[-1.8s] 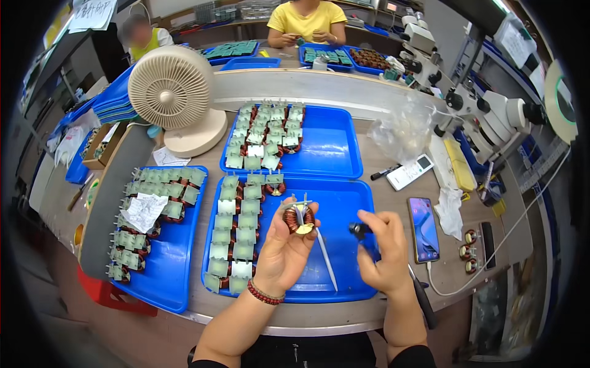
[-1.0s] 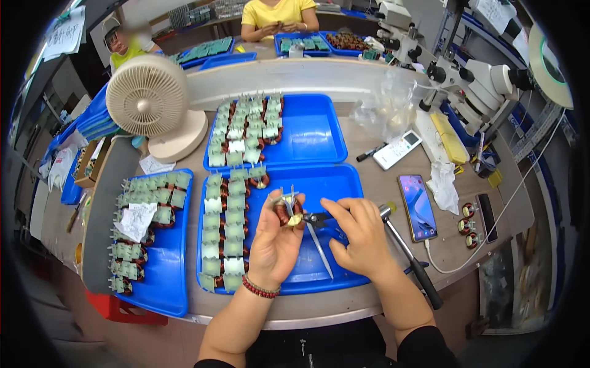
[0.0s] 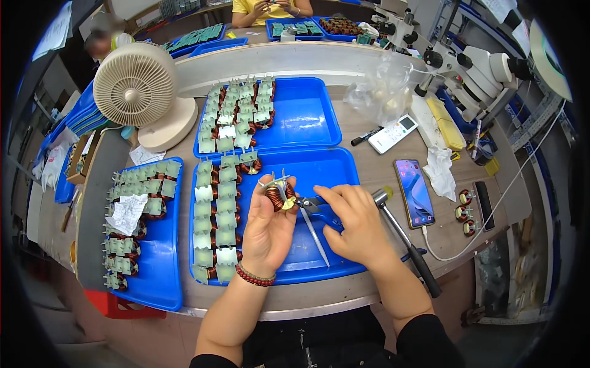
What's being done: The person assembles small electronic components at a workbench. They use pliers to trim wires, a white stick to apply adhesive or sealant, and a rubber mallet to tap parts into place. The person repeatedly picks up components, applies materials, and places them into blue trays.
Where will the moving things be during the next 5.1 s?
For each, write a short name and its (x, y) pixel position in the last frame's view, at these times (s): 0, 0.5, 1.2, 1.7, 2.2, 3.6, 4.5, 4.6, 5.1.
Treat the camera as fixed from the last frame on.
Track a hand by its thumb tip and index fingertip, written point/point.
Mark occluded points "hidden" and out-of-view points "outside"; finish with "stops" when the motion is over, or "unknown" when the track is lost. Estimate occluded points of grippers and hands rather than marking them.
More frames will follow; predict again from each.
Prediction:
copper coil inductor with green base: (280, 193) (284, 195) (282, 191) (289, 201) (280, 199) (354, 267) (276, 208) (268, 205) (284, 229)
blue-handled cutting pliers: (324, 211) (321, 211) (343, 196) (359, 196) (518, 273) (394, 232) (323, 210) stops
left hand: (260, 198)/(267, 175) (267, 196)/(274, 175) (263, 192)/(277, 172) (272, 190)/(287, 183) (280, 193)/(284, 179) (379, 267)/(365, 251) (290, 203)/(272, 196) (284, 197)/(271, 189) (307, 226)/(286, 216)
right hand: (332, 223)/(321, 190) (327, 217)/(317, 191) (326, 205)/(331, 182) (354, 205)/(362, 179) (514, 260)/(521, 258) (433, 222)/(438, 220) (491, 301)/(488, 298) (490, 289)/(487, 289) (490, 263)/(485, 269)

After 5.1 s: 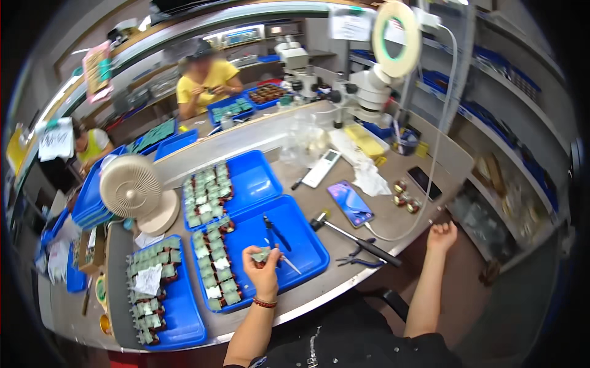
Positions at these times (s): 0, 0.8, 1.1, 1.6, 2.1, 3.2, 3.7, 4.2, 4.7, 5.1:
copper coil inductor with green base: (262, 258) (267, 258) (267, 259) (259, 240) (263, 238) (254, 235) (248, 232) (256, 237) stops
blue-handled cutting pliers: (274, 234) (274, 234) (274, 234) (268, 206) (294, 194) (315, 204) stops
white pointed stick: (284, 259) (284, 259) (284, 259) (284, 259) (284, 259) (284, 259) (281, 201) (285, 237) (285, 239) (285, 231)
left hand: (276, 251)/(260, 249) (283, 253)/(268, 251) (281, 251)/(267, 250) (274, 232)/(257, 231) (244, 232)/(260, 223) (236, 232)/(241, 223) (231, 231)/(238, 224) (238, 235)/(248, 230) (243, 238)/(250, 235) (244, 235)/(252, 234)
right hand: (452, 221)/(450, 228) (438, 208)/(434, 213) (424, 203)/(421, 207) (265, 217)/(264, 209) (285, 208)/(287, 194) (291, 236)/(303, 231) (297, 193)/(294, 193) (275, 245)/(274, 235) (269, 244)/(272, 239) (271, 239)/(270, 237)

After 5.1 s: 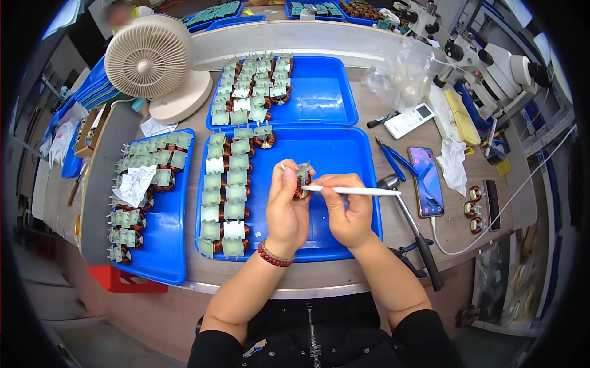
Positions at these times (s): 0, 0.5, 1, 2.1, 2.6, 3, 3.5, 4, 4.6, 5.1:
copper coil inductor with green base: (301, 182) (299, 178) (299, 180) (299, 190) (304, 185) (317, 183) (327, 181) (324, 181) (309, 166) (304, 167)
white pointed stick: (351, 190) (353, 200) (344, 204) (348, 196) (369, 192) (350, 183) (363, 183) (359, 183) (376, 179) (384, 193)
left hand: (285, 168)/(296, 169) (279, 163)/(291, 162) (281, 170)/(291, 169) (290, 177)/(300, 172) (275, 165)/(296, 135) (291, 166)/(315, 141) (319, 190)/(318, 141) (297, 179)/(316, 142) (289, 167)/(302, 140) (281, 166)/(300, 139)
right hand: (321, 188)/(322, 185) (324, 194)/(330, 188) (314, 197)/(321, 191) (314, 193)/(318, 189) (331, 202)/(347, 176) (314, 205)/(330, 164) (321, 205)/(343, 162) (319, 206)/(338, 162) (350, 177)/(367, 144) (364, 188)/(359, 165)

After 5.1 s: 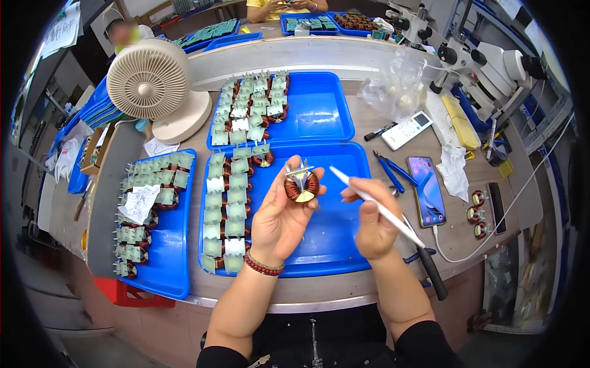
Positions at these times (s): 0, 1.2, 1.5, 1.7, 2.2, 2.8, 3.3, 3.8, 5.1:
copper coil inductor with green base: (301, 184) (317, 197) (322, 199) (321, 197) (304, 210) (290, 204) (290, 204) (286, 207) (306, 225)
white pointed stick: (377, 207) (347, 204) (349, 208) (346, 206) (337, 208) (344, 221) (349, 224) (344, 232) (386, 180)
left hand: (277, 184)/(296, 157) (289, 192)/(305, 158) (291, 198)/(309, 174) (292, 193)/(308, 173) (278, 176)/(324, 169) (277, 182)/(295, 174) (279, 184)/(297, 174) (276, 192)/(291, 182) (315, 232)/(309, 206)
right hand: (358, 203)/(353, 180) (318, 218)/(331, 173) (322, 217)/(334, 176) (320, 215)/(332, 175) (308, 231)/(319, 185) (306, 215)/(308, 208) (308, 217)/(315, 210) (299, 225)/(311, 219) (357, 179)/(352, 184)

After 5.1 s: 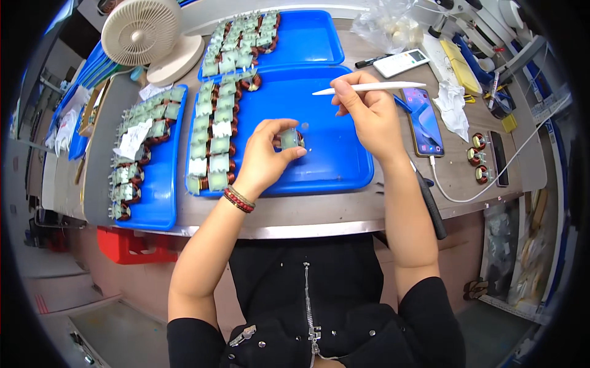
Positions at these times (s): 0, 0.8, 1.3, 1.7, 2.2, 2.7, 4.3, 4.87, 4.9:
white pointed stick: (370, 87) (304, 134) (295, 123) (289, 118) (292, 120) (297, 119) (303, 119) (297, 125) (296, 126)
mallet with black grip: (419, 179) (419, 179) (419, 179) (419, 179) (421, 169) (395, 144) (376, 89) (362, 126) (367, 121)
left hand: (301, 152)/(294, 124) (294, 160)/(290, 135) (290, 131)/(289, 118) (297, 122)/(288, 122) (302, 124)/(286, 123) (306, 123)/(289, 122) (308, 124)/(292, 122) (304, 128)/(287, 128) (303, 130)/(285, 129)
right hand: (337, 83)/(335, 92) (292, 142)/(302, 139) (286, 140)/(282, 128) (325, 131)/(335, 110) (395, 139)/(394, 130) (361, 113)/(348, 105) (343, 84)/(339, 65) (348, 105)/(336, 76) (345, 116)/(334, 90)

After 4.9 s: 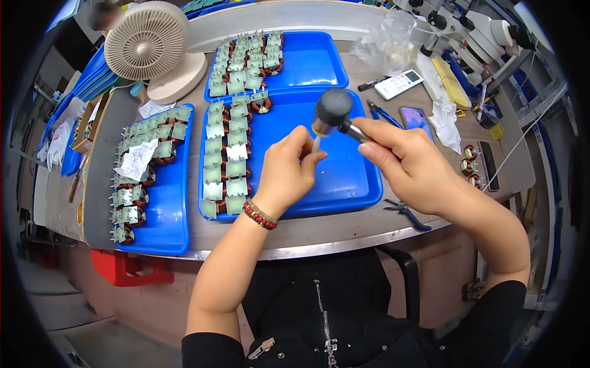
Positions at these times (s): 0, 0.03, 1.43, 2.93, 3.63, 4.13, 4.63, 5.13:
copper coil inductor with green base: (312, 176) (312, 176) (312, 176) (312, 176) (305, 173) (345, 146) (345, 148) (343, 134)
white pointed stick: (313, 150) (313, 151) (309, 154) (315, 163) (344, 126) (369, 143) (368, 150) (367, 144)
mallet with black grip: (396, 158) (397, 152) (403, 155) (410, 183) (420, 191) stops
left hand: (320, 152)/(305, 153) (319, 155)/(304, 154) (316, 158)/(301, 159) (320, 169)/(312, 160) (310, 185)/(298, 157) (336, 170)/(334, 101) (325, 145)/(332, 110) (343, 148)/(332, 106)
right hand: (377, 137)/(363, 109) (372, 146)/(358, 120) (364, 148)/(348, 110) (379, 176)/(384, 145) (335, 118)/(330, 128) (345, 178)/(338, 136) (332, 174)/(337, 134) (335, 157)/(343, 125)

